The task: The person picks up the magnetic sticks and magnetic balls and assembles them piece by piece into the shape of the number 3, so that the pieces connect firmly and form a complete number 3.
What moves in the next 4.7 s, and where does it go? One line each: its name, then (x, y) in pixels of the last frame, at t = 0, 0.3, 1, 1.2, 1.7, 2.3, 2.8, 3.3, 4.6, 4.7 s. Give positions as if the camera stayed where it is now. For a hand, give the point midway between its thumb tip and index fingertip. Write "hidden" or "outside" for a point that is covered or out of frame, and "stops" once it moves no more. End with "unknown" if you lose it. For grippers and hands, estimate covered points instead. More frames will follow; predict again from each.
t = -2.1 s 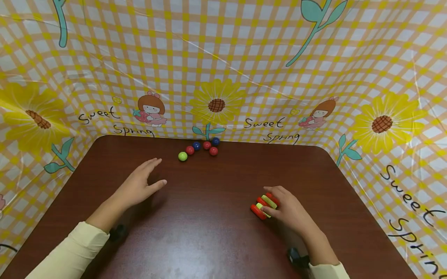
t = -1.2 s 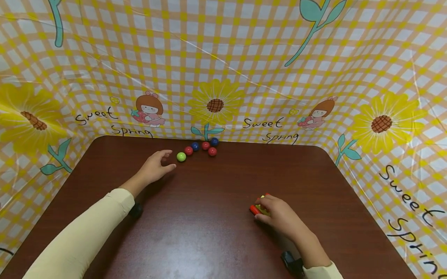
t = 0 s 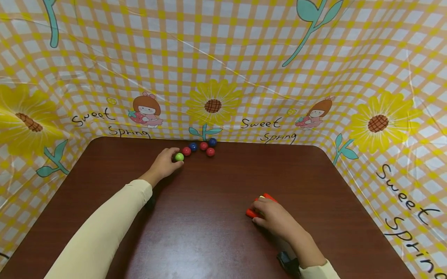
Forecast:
lime green magnetic ball: (180, 157) (179, 157) (179, 158) (179, 158) (177, 164) (182, 182) (191, 201) (199, 209) (200, 218) (199, 217)
red magnetic stick: (252, 214) (252, 215) (248, 211) (247, 209) (243, 204) (236, 204) (230, 206) (223, 211) (215, 218) (214, 219)
left hand: (194, 155) (193, 153) (194, 156) (194, 156) (192, 162) (197, 181) (206, 199) (214, 206) (216, 216) (215, 216)
right hand: (263, 215) (263, 216) (257, 210) (255, 208) (251, 204) (244, 204) (238, 206) (230, 211) (224, 218) (223, 218)

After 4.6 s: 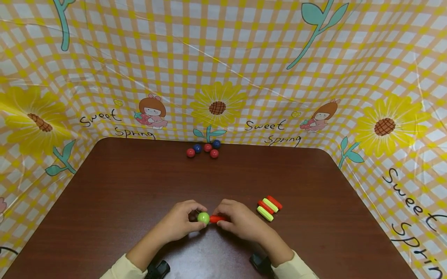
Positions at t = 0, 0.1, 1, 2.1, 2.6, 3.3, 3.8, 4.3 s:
red magnetic ball: (214, 153) (214, 153) (214, 153) (214, 153) (214, 153) (214, 154) (215, 158) (222, 166)
right hand: (227, 220) (226, 219) (230, 180) (225, 151) (224, 152) (224, 154) (226, 158) (232, 165)

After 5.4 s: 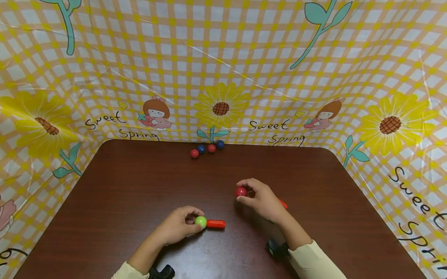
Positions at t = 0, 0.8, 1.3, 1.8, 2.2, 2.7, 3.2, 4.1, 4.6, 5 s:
red magnetic ball: (241, 192) (239, 213) (234, 222) (231, 225) stops
yellow-green magnetic stick: hidden hidden (269, 213) (269, 213) (269, 213) (269, 213) (269, 213) (268, 215) (263, 219) (256, 214)
right hand: (248, 192) (247, 214) (242, 224) (239, 226) (243, 223) (270, 212) (280, 213) (277, 217) (275, 220) (267, 215)

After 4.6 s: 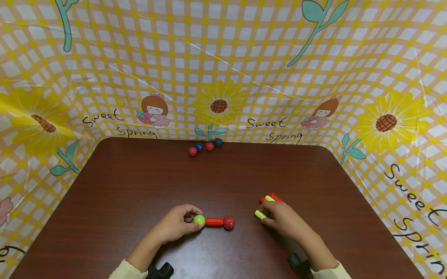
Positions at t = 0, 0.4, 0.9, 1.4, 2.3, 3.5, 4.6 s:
yellow-green magnetic stick: (261, 215) (253, 211) (241, 204) (232, 202) (226, 205) stops
left hand: (215, 219) (216, 219) (216, 219) (215, 219) (215, 219) (215, 219) (206, 176)
right hand: (273, 216) (264, 211) (252, 203) (243, 198) (238, 202) stops

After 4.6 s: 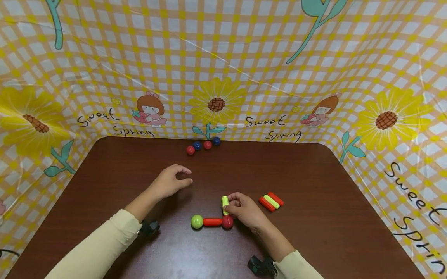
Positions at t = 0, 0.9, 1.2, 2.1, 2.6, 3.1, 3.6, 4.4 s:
red magnetic ball: (191, 150) (191, 149) (191, 149) (195, 152) (202, 160) (212, 174) (219, 188) (223, 191)
left hand: (204, 176) (204, 148) (205, 149) (209, 151) (216, 159) (227, 173) (232, 186) (233, 189)

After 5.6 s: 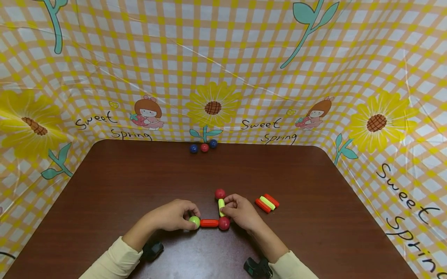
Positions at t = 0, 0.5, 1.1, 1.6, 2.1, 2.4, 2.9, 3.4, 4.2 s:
red magnetic stick: (263, 206) (263, 206) (263, 206) (263, 206) (260, 204) (259, 207) (259, 209) (256, 205) (235, 192)
right hand: (233, 206) (233, 206) (252, 196) (268, 196) (269, 202) (268, 204) (270, 209) (265, 205) (245, 191)

